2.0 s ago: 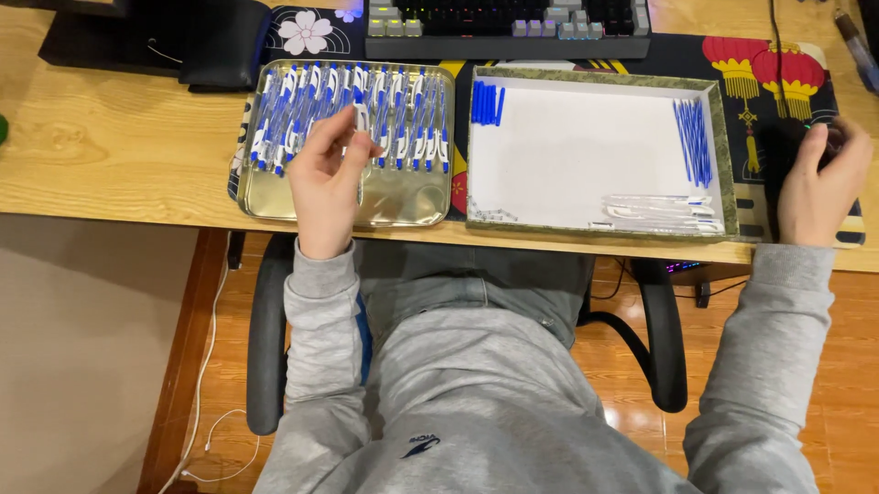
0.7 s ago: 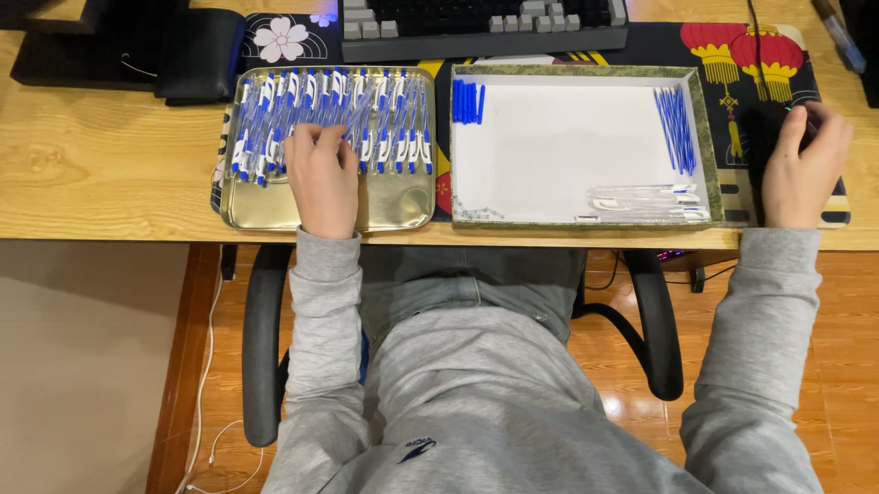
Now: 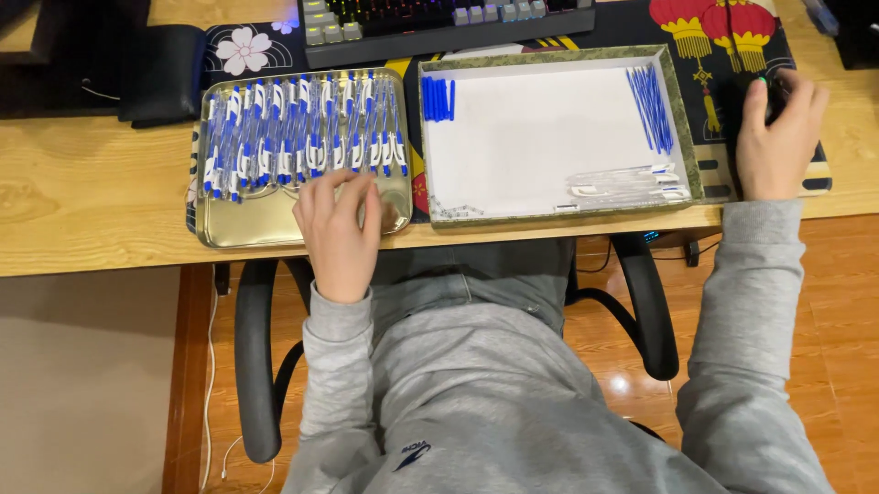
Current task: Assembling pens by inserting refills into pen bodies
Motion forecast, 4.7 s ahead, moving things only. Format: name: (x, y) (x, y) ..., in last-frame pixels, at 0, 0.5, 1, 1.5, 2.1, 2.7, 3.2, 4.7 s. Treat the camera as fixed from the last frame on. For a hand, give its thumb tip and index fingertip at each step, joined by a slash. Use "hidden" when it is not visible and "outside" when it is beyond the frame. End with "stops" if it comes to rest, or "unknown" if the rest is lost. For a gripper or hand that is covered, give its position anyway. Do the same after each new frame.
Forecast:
black computer mouse: (760, 104) (759, 111) (749, 121) stops
clear pen body with white clip: hidden hidden hidden (620, 157) (448, 240) (459, 234) (464, 235) (447, 258)
left hand: (372, 189)/(374, 180) (434, 228)/(437, 228) (435, 231)/(438, 232) (433, 229)/(436, 229) (442, 249)/(447, 230) (446, 249)/(450, 237) (450, 251)/(454, 237) (458, 264)/(456, 238)
right hand: (760, 85)/(777, 77) (802, 78)/(790, 83) (601, 184)/(602, 171) (601, 160)/(594, 157) (475, 226)/(463, 218) (448, 208)/(443, 197) (455, 198)/(460, 197) (458, 248)/(446, 247)

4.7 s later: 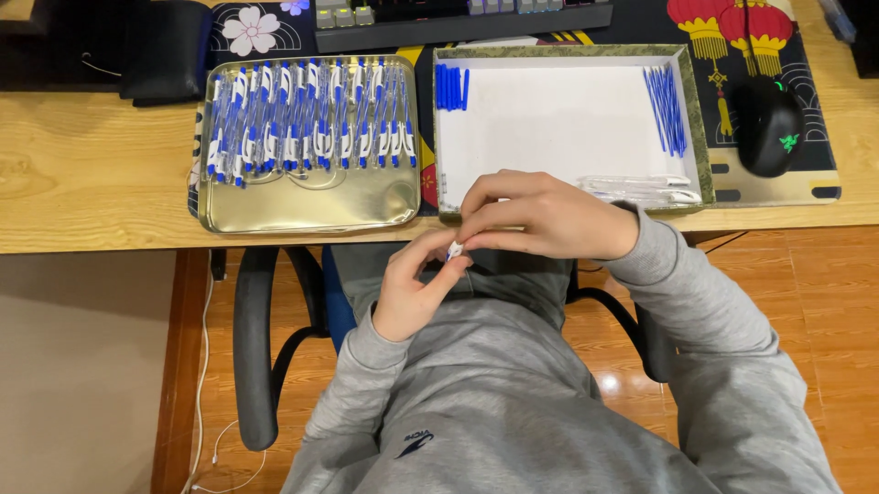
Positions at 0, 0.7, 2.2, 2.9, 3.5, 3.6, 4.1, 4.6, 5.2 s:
black computer mouse: (766, 126) (766, 126) (765, 104) (764, 128) stops
clear pen body with white clip: (455, 250) (448, 247) (465, 245) (454, 249) (457, 250) (457, 250) (454, 253) (438, 253) (440, 260)
thin blue ink refill: hidden hidden hidden hidden (615, 122) (607, 128) (603, 115) (576, 130) (497, 246)
left hand: (465, 257)/(464, 231) (456, 253)/(459, 225) (471, 251)/(479, 232) (461, 255)/(470, 235) (464, 258)/(472, 236) (467, 259)/(470, 232) (461, 259)/(473, 238) (458, 250)/(463, 243) (464, 256)/(470, 249)
right hand: (468, 240)/(455, 239) (601, 105)/(598, 97) (759, 79)/(770, 71) (649, 109)/(666, 123) (624, 131)/(631, 126) (626, 148)/(626, 143) (613, 131)/(624, 121) (582, 140)/(580, 134) (508, 247)/(515, 245)

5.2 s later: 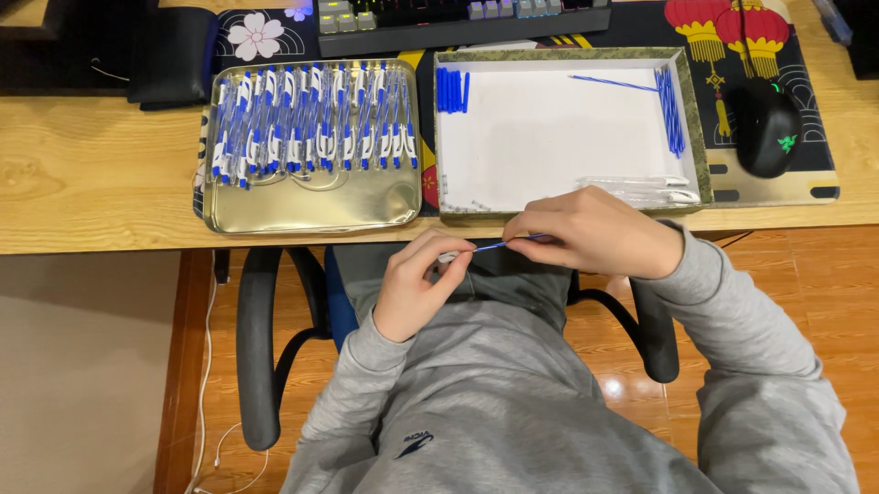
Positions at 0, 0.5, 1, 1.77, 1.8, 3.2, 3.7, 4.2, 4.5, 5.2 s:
black computer mouse: (764, 128) (764, 128) (764, 128) (764, 128) (764, 128) (764, 128) (767, 111) (778, 117) stops
thin blue ink refill: (500, 244) (480, 248) hidden hidden hidden hidden hidden hidden hidden hidden
blue pen plunger: (466, 92) (466, 92) (468, 95) (470, 99) (470, 100) (491, 245) (478, 239) (472, 245) stops
left hand: (468, 254)/(474, 248) (475, 255)/(476, 239) (460, 246)/(456, 226) (472, 252)/(470, 242) (473, 252)/(471, 242) (475, 258)/(476, 246) (461, 250)/(472, 242) (458, 255)/(464, 249) (453, 252)/(459, 247) (455, 252)/(468, 250)
right hand: (511, 245)/(518, 243) (483, 255)/(487, 246) (486, 115)/(455, 82) (506, 115)/(480, 95) (505, 115)/(469, 88) (493, 257)/(477, 248) (746, 109)/(782, 68) (760, 111)/(802, 78) (764, 110)/(795, 81) (759, 110)/(795, 86)

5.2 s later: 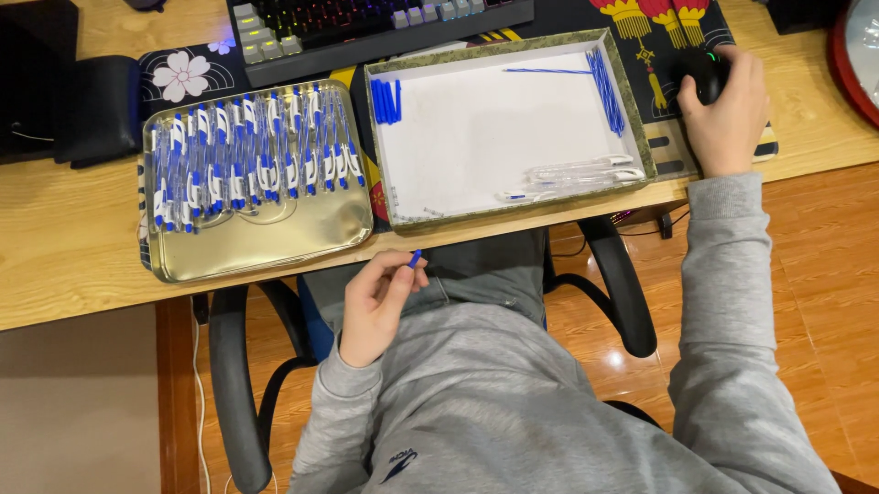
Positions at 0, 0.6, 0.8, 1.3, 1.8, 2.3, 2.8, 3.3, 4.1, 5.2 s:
black computer mouse: (706, 84) (702, 81) (700, 81) (696, 81) (695, 99) (695, 99) (695, 99) (695, 99) (691, 88) (677, 95)
clear pen body with white clip: (408, 274) (411, 274) (413, 272) (422, 276) (430, 291) (426, 296) (425, 294) (390, 283) (377, 296) (384, 298)
blue pen plunger: (415, 259) (426, 260) (428, 259) (440, 263) (462, 281) (457, 283) (448, 283) (381, 263) (344, 259) hidden
left hand: (408, 268)/(422, 263) (418, 272)/(425, 264) (420, 270)/(426, 264) (430, 276)/(436, 269) (450, 289)/(453, 280) (451, 293)/(453, 281) (450, 291)/(450, 278) (381, 267)/(398, 270) (333, 249)/(360, 294) (354, 250)/(363, 291)
right hand: (688, 81)/(717, 53) (688, 79)/(708, 50) (685, 77)/(697, 54) (682, 73)/(704, 44) (494, 269)/(483, 256) (465, 283)/(459, 276) (456, 282)/(447, 284) (628, 76)/(630, 63) (678, 91)/(726, 36) (669, 100)/(694, 56)

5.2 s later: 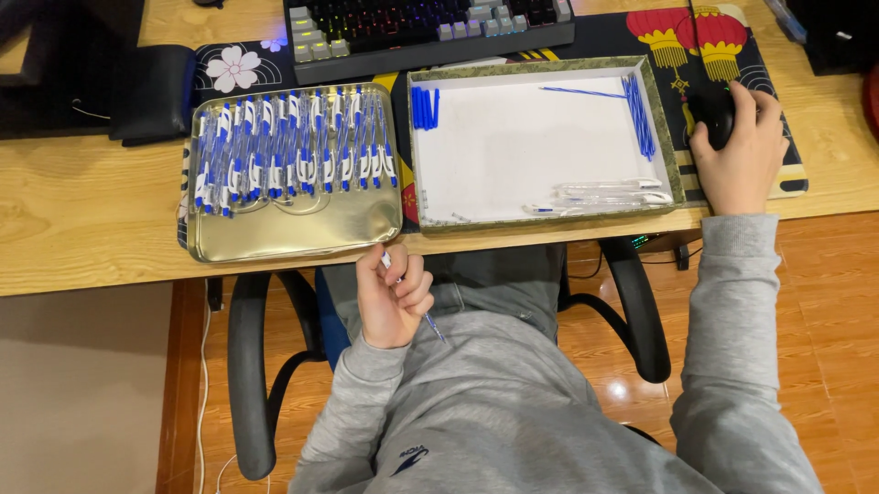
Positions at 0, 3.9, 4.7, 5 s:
black computer mouse: (717, 121) (735, 125) (737, 123) (742, 123)
clear pen body with white clip: (409, 294) (303, 74) (299, 107) hidden
left hand: (385, 244)/(389, 284) (292, 92)/(297, 60) (294, 143)/(305, 144) (318, 127)/(315, 139)
right hand: (703, 127)/(732, 87) (731, 120)/(757, 92) (730, 122)/(753, 95) (735, 118)/(767, 93)

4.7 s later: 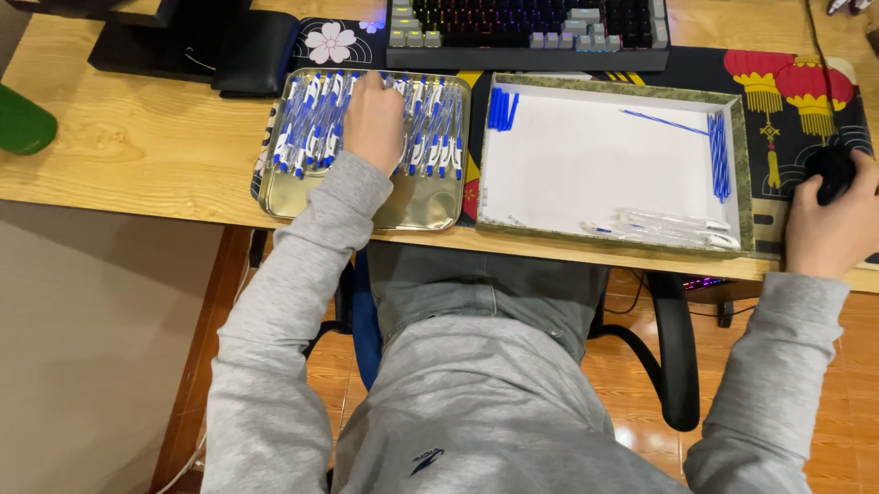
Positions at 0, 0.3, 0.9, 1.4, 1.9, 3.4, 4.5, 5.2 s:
thin blue ink refill: (665, 122) (665, 122) (665, 122) (665, 122) (665, 122) (665, 122) (660, 122) (587, 162)
clear pen body with white clip: hidden hidden hidden (662, 210) (508, 264) (491, 254) (490, 244) (473, 242)
left hand: (373, 121)/(384, 123) (399, 109)/(394, 120) (489, 237)/(502, 216) (492, 267)/(507, 264) (505, 278)/(516, 256) (502, 257)/(509, 237) (494, 247)/(500, 231) (489, 241)/(494, 231)
right hand: (821, 178)/(854, 154) (829, 174)/(871, 154) (643, 233)/(638, 208) (649, 207)/(645, 199) (542, 260)/(524, 252) (518, 259)/(515, 255) (611, 146)/(617, 135) (605, 170)/(609, 164)

